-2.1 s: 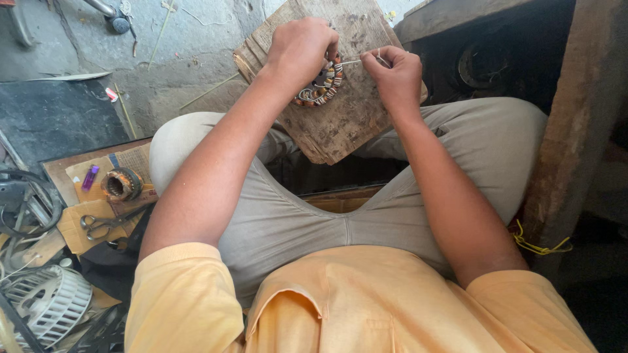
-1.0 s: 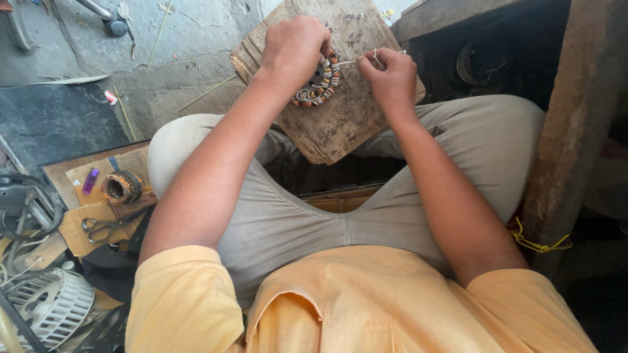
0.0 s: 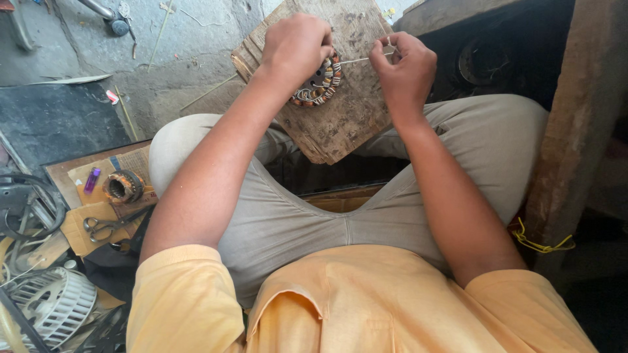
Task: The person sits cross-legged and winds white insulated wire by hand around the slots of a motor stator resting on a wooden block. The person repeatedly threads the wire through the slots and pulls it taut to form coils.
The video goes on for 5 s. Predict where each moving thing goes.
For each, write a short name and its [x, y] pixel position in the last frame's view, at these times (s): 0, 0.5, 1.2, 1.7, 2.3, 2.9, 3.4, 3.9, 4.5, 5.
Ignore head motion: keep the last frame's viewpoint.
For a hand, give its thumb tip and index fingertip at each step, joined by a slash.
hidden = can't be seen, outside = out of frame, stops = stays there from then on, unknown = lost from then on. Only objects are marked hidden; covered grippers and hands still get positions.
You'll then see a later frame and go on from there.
white winding wire: [355, 60] [349, 60] [347, 64] [347, 62] [349, 62] [346, 62] [350, 60] [342, 62] [344, 63] [350, 62]
left hand: [331, 49]/[324, 50] [335, 40]/[325, 46] [324, 55]/[321, 50] [322, 58]/[325, 56] [323, 58]/[326, 55] [322, 53]/[325, 55] [327, 52]/[329, 57] [327, 49]/[329, 53] [329, 49]/[330, 53] [326, 55]/[329, 50]
right hand: [378, 42]/[382, 43] [364, 46]/[367, 55] [359, 64]/[365, 62] [355, 68]/[360, 67] [344, 77]/[353, 73] [357, 57]/[358, 60] [364, 51]/[368, 59] [351, 62]/[347, 55] [353, 56]/[363, 59] [364, 54]/[369, 62]

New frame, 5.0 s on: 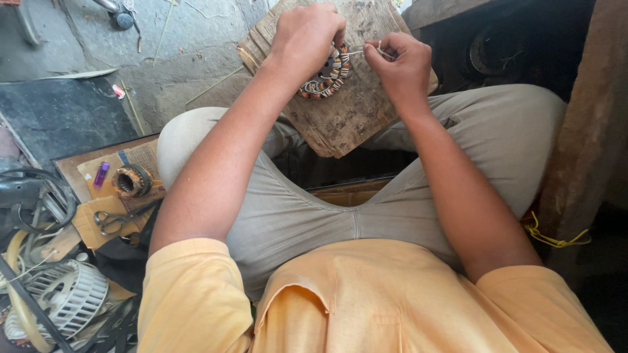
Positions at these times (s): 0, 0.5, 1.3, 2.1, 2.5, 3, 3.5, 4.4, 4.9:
white winding wire: [354, 52] [351, 52] [279, 37] [241, 81] [260, 82] [355, 49] [356, 51] [276, 31] [284, 13]
round stator with copper coils: [320, 69] [319, 69] [315, 58] [315, 58] [315, 58] [317, 54] [316, 53] [313, 64] [313, 64]
left hand: [329, 45]/[332, 39] [329, 46]/[331, 36] [161, 26]/[146, 27] unknown
right hand: [369, 44]/[374, 51] [366, 47]/[368, 46] [395, 17]/[382, 37] [407, 4]/outside [395, 18]/outside [392, 9]/outside [390, 11]/outside [373, 38]/[355, 38] [372, 45]/[365, 32]

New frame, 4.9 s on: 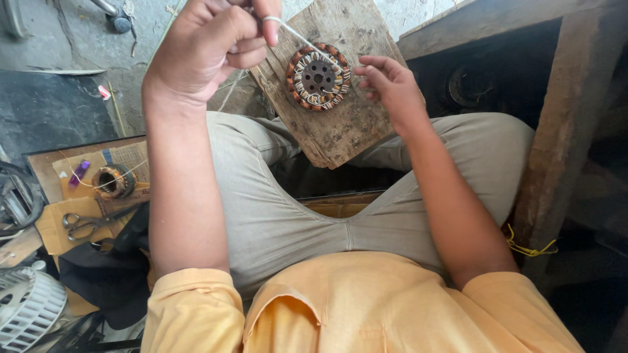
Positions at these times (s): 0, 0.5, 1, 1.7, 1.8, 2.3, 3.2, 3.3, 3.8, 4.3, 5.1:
white winding wire: [294, 34] [351, 68] [380, 65] [366, 61] [349, 38] [372, 41] [370, 56] [362, 55] [368, 57] [368, 57] [354, 67]
left hand: [252, 29]/[264, 44] [277, 1]/[272, 21] [314, 41]/[311, 43] [330, 46]/[327, 47] [333, 47]/[331, 45] [345, 36]/[332, 45] [358, 47]/[350, 55] [359, 52]/[350, 61] [361, 55]/[353, 65] [350, 49]/[349, 53] [335, 57]/[331, 57]
right hand: [367, 69]/[360, 57] [387, 54]/[384, 50] [464, 51]/[475, 35] [427, 46]/[435, 34] [366, 66]/[364, 51] [421, 27]/[408, 29] [399, 55]/[408, 37] [376, 55]/[372, 55] [387, 49]/[392, 23] [387, 39]/[396, 34] [366, 59]/[367, 52]

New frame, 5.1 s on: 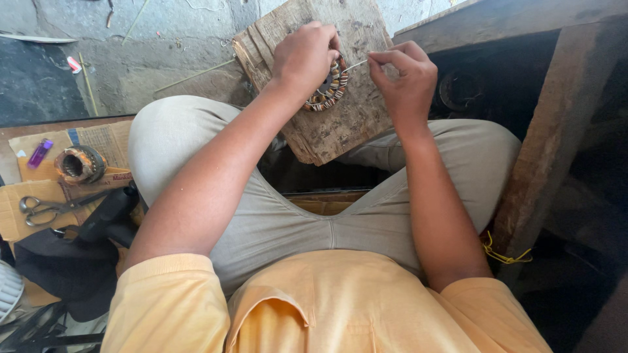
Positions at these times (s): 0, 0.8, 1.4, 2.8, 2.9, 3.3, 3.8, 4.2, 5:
white winding wire: [356, 65] [360, 62] [353, 66] [353, 64] [353, 65] [356, 63] [355, 67] [305, 39] [366, 62]
left hand: [336, 52]/[332, 51] [334, 60]/[332, 59] [330, 61]/[331, 62] [339, 79]/[338, 63] [339, 75]/[337, 62] [337, 60]/[341, 59] [339, 74]/[332, 73] [246, 92]/[240, 99] [326, 48]/[333, 45]
right hand: [370, 58]/[373, 51] [364, 65]/[367, 62] [365, 61]/[364, 51] [364, 59]/[362, 52] [364, 59]/[362, 53] [363, 61]/[361, 54] [361, 68]/[364, 58] [413, 50]/[401, 29] [419, 45]/[402, 31]

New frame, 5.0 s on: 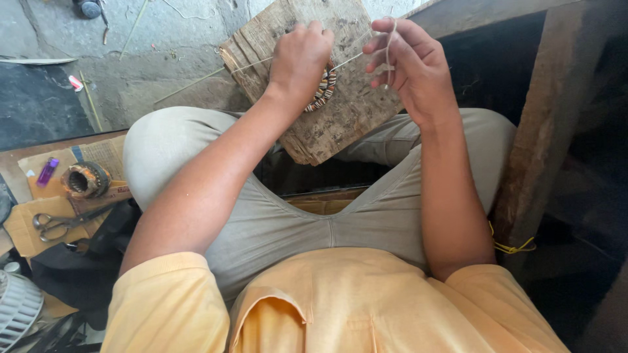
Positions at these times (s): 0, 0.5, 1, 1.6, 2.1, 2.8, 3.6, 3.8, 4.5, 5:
white winding wire: [349, 60] [287, 64] [250, 41] [304, 59] [324, 60] [343, 81] [321, 98] [318, 99] [359, 33] [342, 86]
round stator with copper coils: [306, 78] [306, 75] [306, 75] [306, 75] [306, 75] [311, 96] stops
left hand: [311, 49]/[317, 46] [249, 97]/[254, 100] [156, 55]/[154, 46] [252, 29]/[207, 7] [296, 59]/[293, 30] [331, 64]/[336, 63] [292, 107]/[296, 104] [290, 104]/[294, 99] [326, 43]/[315, 45] [350, 52]/[338, 54]
right hand: [396, 39]/[379, 27] [440, 33]/[419, 3] [356, 60]/[347, 47] [354, 56]/[349, 49] [339, 69]/[334, 45] [356, 83]/[351, 73] [343, 97]/[346, 88] [342, 96]/[345, 88] [440, 34]/[428, 44] [371, 51]/[365, 43]

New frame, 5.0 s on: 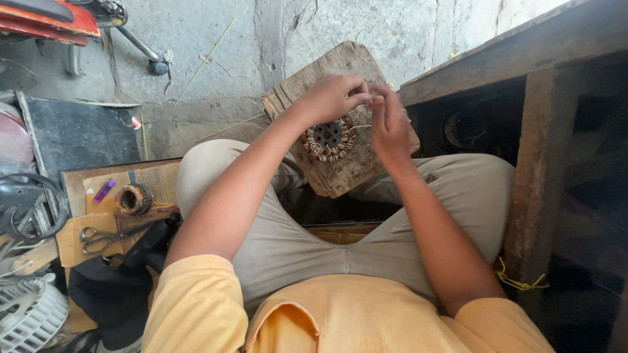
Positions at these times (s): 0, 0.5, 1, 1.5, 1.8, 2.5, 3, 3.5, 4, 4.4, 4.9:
white winding wire: [361, 126] [372, 126] [384, 126] [397, 109] [362, 125] [371, 125] [363, 125] [369, 124] [371, 123] [370, 129] [366, 131]
left hand: [368, 100]/[359, 102] [371, 101]/[362, 102] [371, 98]/[363, 104] [364, 97]/[357, 105] [366, 102]/[355, 109] [365, 102]/[355, 109] [363, 107]/[359, 117] [361, 108]/[359, 117] [352, 125]/[350, 123] [362, 134]/[357, 127] [347, 123]/[346, 121]
right hand: [385, 100]/[380, 94] [397, 101]/[398, 91] [422, 94]/[433, 82] [455, 82]/[462, 81] [373, 101]/[373, 106] [379, 104]/[379, 98] [369, 109]/[367, 98] [374, 109]/[378, 102] [387, 117]/[393, 113] [383, 122]/[387, 122] [381, 123]/[384, 124]

